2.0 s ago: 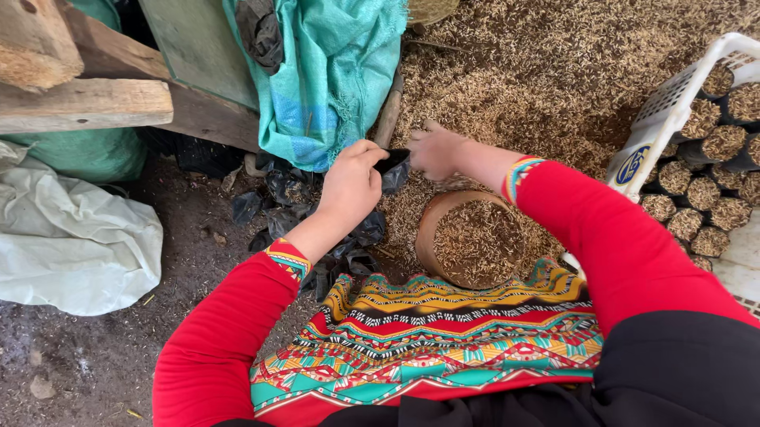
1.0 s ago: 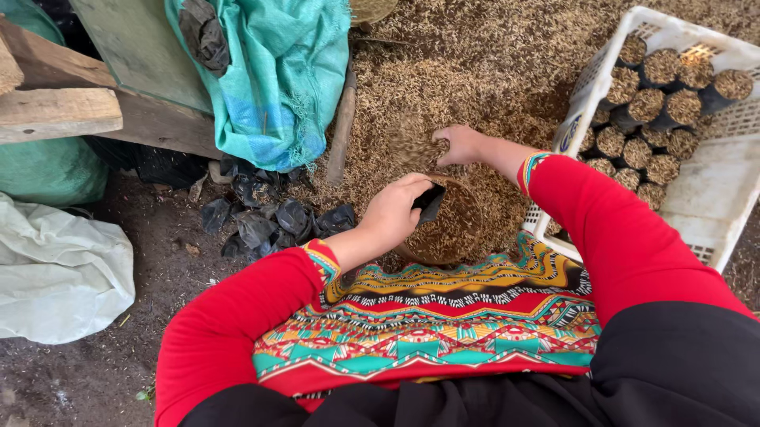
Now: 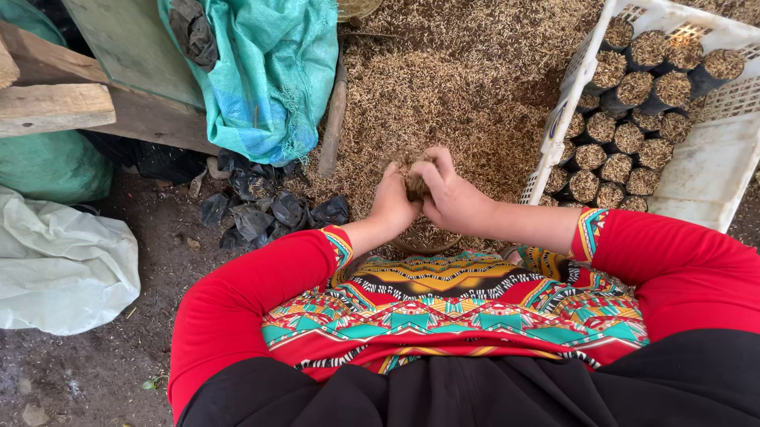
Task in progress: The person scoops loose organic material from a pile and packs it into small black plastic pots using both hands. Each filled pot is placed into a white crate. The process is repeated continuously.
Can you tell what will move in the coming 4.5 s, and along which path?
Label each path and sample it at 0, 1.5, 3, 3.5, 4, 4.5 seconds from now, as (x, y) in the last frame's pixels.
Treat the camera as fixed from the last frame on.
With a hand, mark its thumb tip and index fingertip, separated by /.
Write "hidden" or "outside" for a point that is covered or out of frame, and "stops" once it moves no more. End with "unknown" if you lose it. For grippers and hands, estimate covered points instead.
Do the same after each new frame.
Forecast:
left hand: (418, 199)/(416, 182) (407, 198)/(417, 172) (397, 193)/(399, 172) (405, 200)/(412, 183) (407, 195)/(419, 185) (404, 194)/(416, 176)
right hand: (429, 201)/(415, 169) (428, 216)/(432, 203) (427, 196)/(405, 179) (439, 174)/(431, 186) (407, 170)/(409, 148) (433, 163)/(421, 150)

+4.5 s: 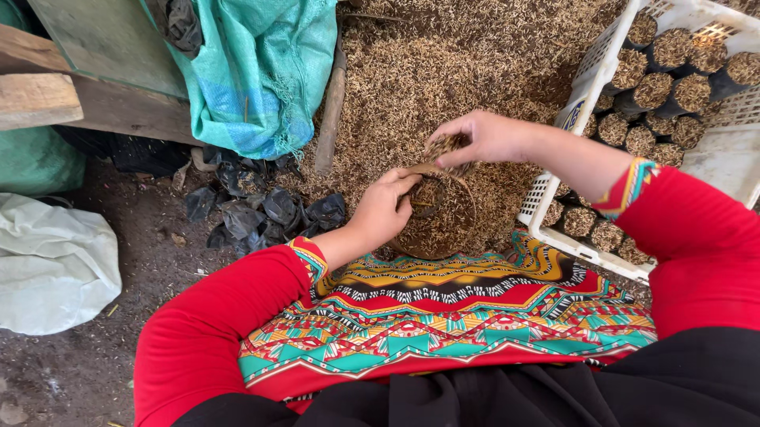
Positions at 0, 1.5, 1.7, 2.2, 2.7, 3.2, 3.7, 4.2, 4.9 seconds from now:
left hand: (407, 199)/(420, 179) (403, 205)/(413, 180) (402, 218)/(411, 197) (420, 216)/(415, 205) (404, 196)/(400, 190) (406, 199)/(404, 199) (412, 191)/(398, 196) (409, 200)/(413, 210) (422, 182)/(418, 175)
right hand: (439, 166)/(425, 151) (448, 186)/(433, 185) (461, 149)/(454, 149) (425, 167)/(420, 160) (433, 199)/(414, 181) (436, 205)/(419, 195) (438, 214)/(437, 191) (432, 216)/(416, 201) (433, 157)/(442, 145)

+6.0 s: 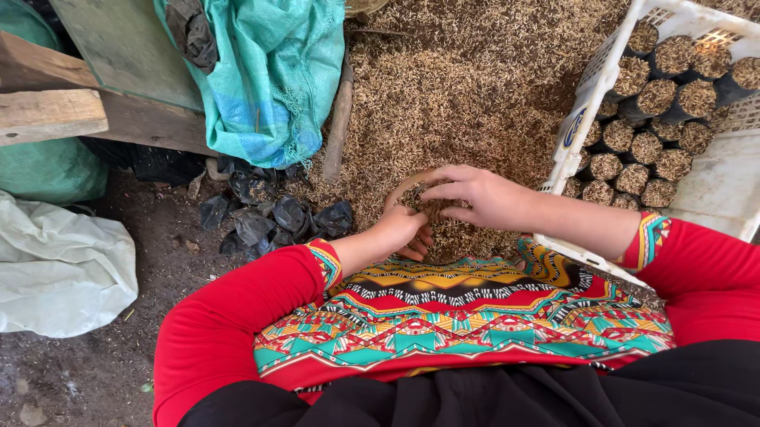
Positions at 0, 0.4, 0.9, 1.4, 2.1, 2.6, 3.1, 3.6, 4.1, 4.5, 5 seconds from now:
small black plastic pot: (422, 208) (416, 203) (417, 200) (416, 196) (422, 201) (425, 195) (423, 195) (424, 193) (441, 193) (446, 189) outside
left hand: (426, 217)/(429, 233) (420, 213)/(425, 228) (418, 213)/(424, 226) (413, 203)/(412, 209) (418, 212)/(422, 222) (418, 196)/(413, 207) (417, 195)/(413, 209) (421, 192)/(409, 191) (419, 190)/(408, 186) (421, 188)/(424, 172) (396, 197)/(403, 179)
right hand: (443, 215)/(424, 198) (446, 217)/(427, 208) (443, 218)/(427, 210) (440, 210)/(423, 198) (445, 219)/(430, 211) (441, 218)/(428, 209) (446, 226)/(428, 217) (444, 215)/(426, 206) (447, 204)/(442, 188) (440, 187)/(435, 180) outside

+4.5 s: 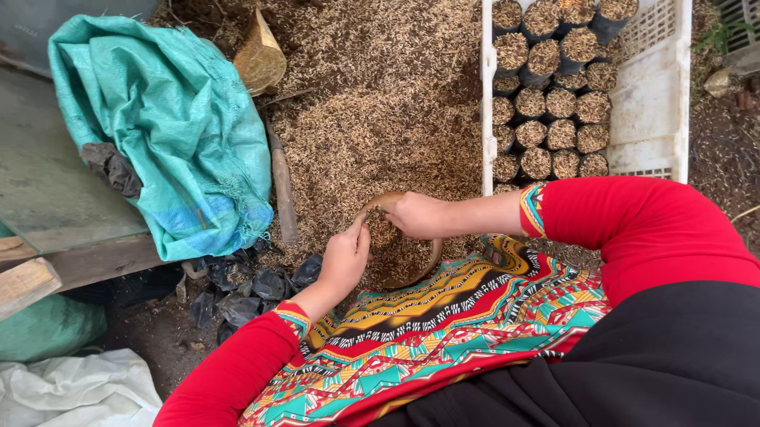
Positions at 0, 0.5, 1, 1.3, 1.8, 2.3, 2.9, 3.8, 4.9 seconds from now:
small black plastic pot: (380, 223) (633, 24) (608, 55) (608, 62) hidden hidden (574, 101) stops
small black plastic pot: (308, 272) (308, 272) (308, 272) (308, 272) (308, 272) (318, 278) (302, 217) (314, 210) (347, 238)
left hand: (366, 226)/(367, 210) (350, 241)/(351, 222) (365, 247)/(373, 238) (364, 248)/(371, 240) (281, 238)/(275, 245) (319, 290)/(309, 269) (296, 219)/(294, 218) (301, 226)/(298, 223) (330, 248)/(337, 228)
right hand: (388, 217)/(383, 212) (658, 25)/(636, 38) (628, 58)/(625, 64) (620, 62)/(621, 69) unknown

